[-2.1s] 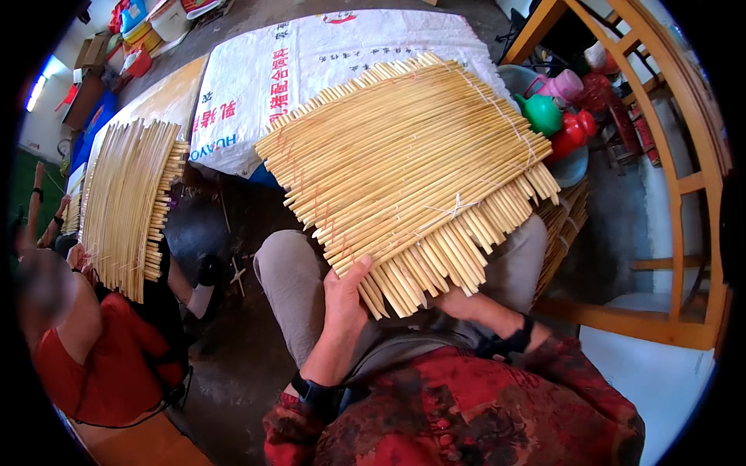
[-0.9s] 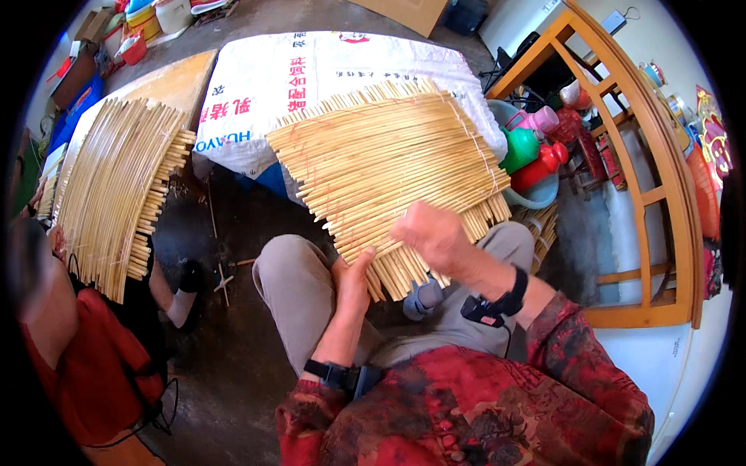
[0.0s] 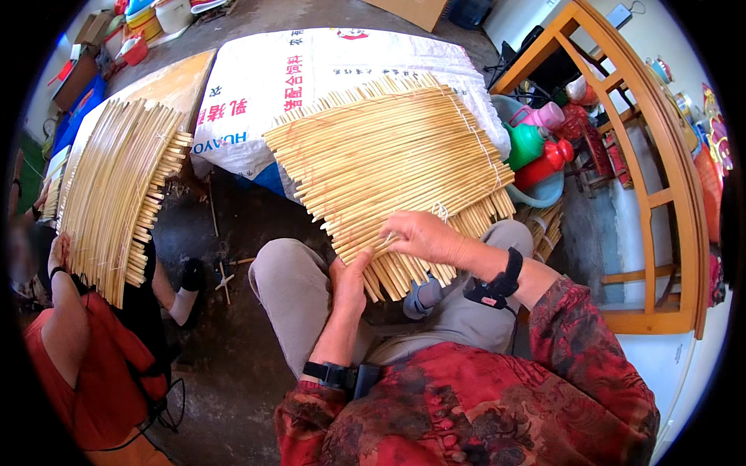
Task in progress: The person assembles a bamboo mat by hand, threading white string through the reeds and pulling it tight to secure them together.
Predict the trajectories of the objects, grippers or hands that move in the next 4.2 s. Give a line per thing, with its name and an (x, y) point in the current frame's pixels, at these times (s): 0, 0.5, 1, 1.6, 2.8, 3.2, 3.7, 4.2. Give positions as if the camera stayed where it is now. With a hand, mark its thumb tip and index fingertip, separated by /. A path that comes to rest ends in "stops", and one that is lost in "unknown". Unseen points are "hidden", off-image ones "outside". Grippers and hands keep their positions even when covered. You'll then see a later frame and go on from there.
white string: (434, 213) (395, 236) (437, 202) (438, 215) (474, 224) (499, 271) (477, 300) (458, 307)
left hand: (370, 250)/(361, 237) (373, 248)/(365, 235) (370, 249)/(365, 237) (371, 250)/(363, 234) (366, 248)/(360, 236) (356, 242)/(351, 226) (346, 238)/(346, 227) (345, 240)/(343, 230)
right hand: (391, 249)/(387, 234) (409, 224)/(409, 232) (481, 141)/(472, 144) (485, 162)/(476, 169) (586, 188)/(571, 187) (603, 288)/(599, 289) (574, 332)/(569, 340) (548, 346)/(545, 351)

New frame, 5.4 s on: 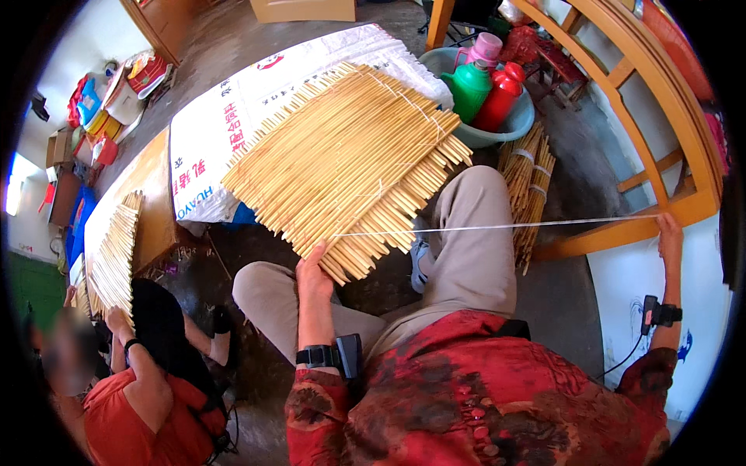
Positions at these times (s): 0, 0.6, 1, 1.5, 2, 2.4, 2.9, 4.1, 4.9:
white string: (495, 226) (509, 224) (522, 221) (479, 245) (394, 244) (391, 243) (410, 245) stops
left hand: (322, 243)/(319, 233) (329, 241)/(325, 232) (328, 243)/(322, 234) (328, 241)/(325, 233) (334, 244)/(328, 235) stops
right hand: (659, 216)/(656, 224) (686, 219)/(680, 209) (720, 198)/(717, 183) (635, 145)/(625, 130) (366, 226)/(364, 222) (370, 234)/(369, 227) (368, 230)/(359, 230) (358, 229)/(353, 230) (361, 229)/(355, 231)

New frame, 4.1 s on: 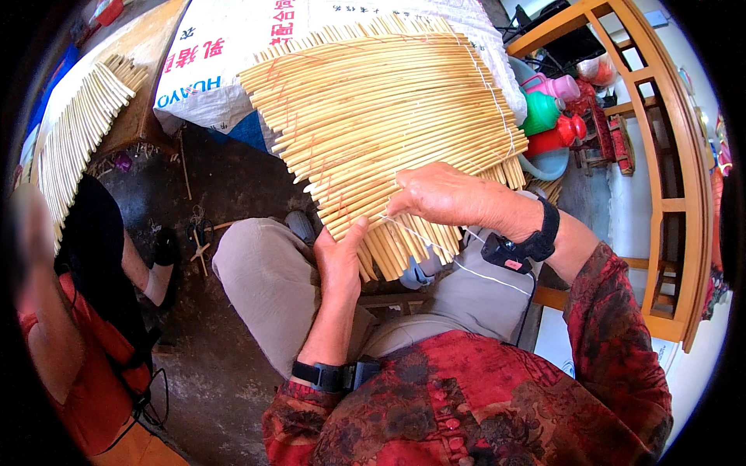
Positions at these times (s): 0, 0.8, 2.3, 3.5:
white string: (455, 262) (454, 262) (467, 273) (473, 280)
right hand: (403, 216)/(392, 214) (404, 216)/(393, 215) (404, 217)/(400, 212) (408, 217)/(415, 215)

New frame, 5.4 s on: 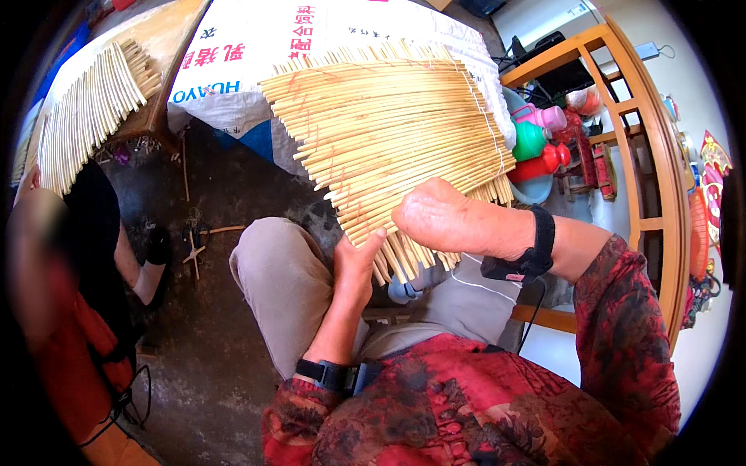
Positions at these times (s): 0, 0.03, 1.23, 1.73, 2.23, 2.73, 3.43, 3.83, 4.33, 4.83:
bamboo reed mat: (394, 146) (394, 146) (394, 146) (391, 147) (478, 89) (553, 155) (433, 186) (445, 183) (442, 182) (426, 181)
white string: (469, 282) (468, 282) (470, 280) (455, 272) (483, 233) hidden hidden hidden hidden hidden
left hand: (381, 231)/(374, 214) (381, 231)/(373, 214) (380, 230)/(369, 213) (377, 231)/(370, 212) (458, 205)/(439, 183) (514, 313)/(524, 298) (420, 348)/(396, 318) (405, 301)/(396, 277) (401, 292)/(396, 276) (371, 325)/(363, 302)
right hand: (414, 226)/(415, 223) (413, 227)/(414, 224) (411, 229)/(411, 224) (416, 195)/(409, 183) (485, 125)/(475, 108) (530, 180)/(497, 164) (480, 235)/(454, 226) (483, 242)/(459, 233) (463, 249)/(441, 235) (403, 271)/(393, 242)

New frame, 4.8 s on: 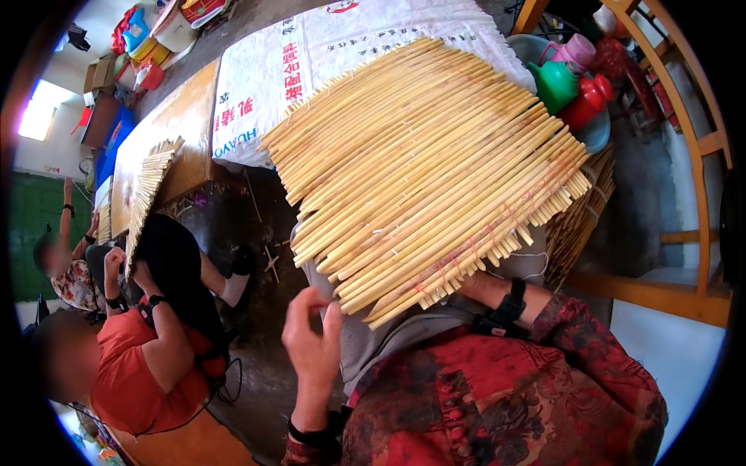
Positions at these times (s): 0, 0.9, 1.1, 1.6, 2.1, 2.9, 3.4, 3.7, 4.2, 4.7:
bamboo reed mat: (420, 172) (423, 170) (425, 169) (421, 171) (410, 179) (386, 141) (377, 207) (395, 188) stops
white string: hidden (531, 269) (533, 268) (534, 270) (519, 279) (460, 257) (461, 285) stops
left hand: (333, 309)/(331, 291) (371, 291)/(381, 265) (371, 290)/(382, 266) (373, 289)/(382, 263) (369, 282)/(373, 258) (336, 152)/(331, 144) (363, 273)/(364, 262) (346, 295)/(342, 278) (356, 281)/(372, 259) (372, 274)/(366, 251)
right hand: (405, 262)/(397, 235) (406, 270)/(397, 241) (407, 271)/(398, 242) (412, 276)/(402, 246) (430, 243)/(404, 229) (425, 168)/(398, 141) (451, 320)/(445, 301) (413, 249)/(412, 238) (392, 257)/(389, 249) (408, 251)/(389, 240)

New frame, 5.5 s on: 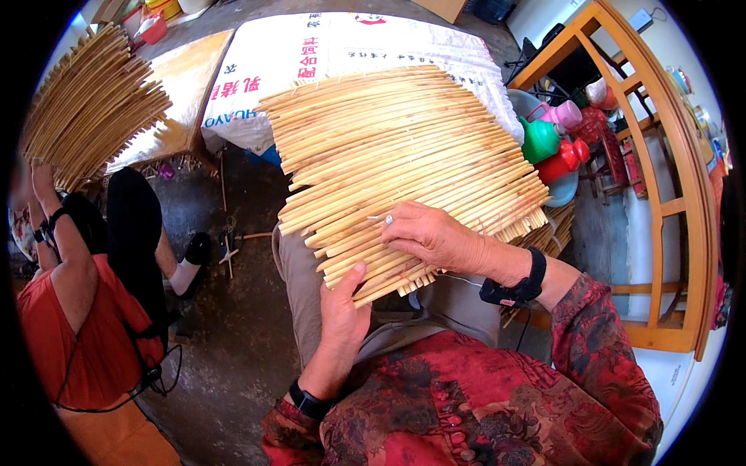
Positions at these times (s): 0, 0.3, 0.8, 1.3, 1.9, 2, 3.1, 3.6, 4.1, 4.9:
bamboo reed mat: (401, 177) (403, 175) (409, 173) (408, 171) (410, 171) (410, 172) (431, 174) (463, 127) (495, 66) (385, 137)
white string: (460, 277) (460, 277) (460, 277) (460, 277) (460, 277) (460, 277) (493, 281) (447, 251) (423, 187) (388, 226)
left hand: (362, 264)/(354, 244) (359, 265)/(352, 242) (354, 262)/(352, 241) (353, 261)/(356, 237) (350, 261)/(347, 237) (350, 261)/(346, 239) (368, 277)/(373, 246) (348, 187)/(339, 180) (323, 167)/(290, 142) (318, 195)/(316, 189)
right hand: (396, 248)/(393, 242) (422, 248)/(416, 239) (407, 270)/(399, 247) (399, 279)/(388, 246) (437, 282)/(433, 267) (436, 286)/(433, 275) (434, 253)/(408, 258) (433, 205)/(411, 185) (412, 194)/(401, 173) (384, 225)/(384, 214)

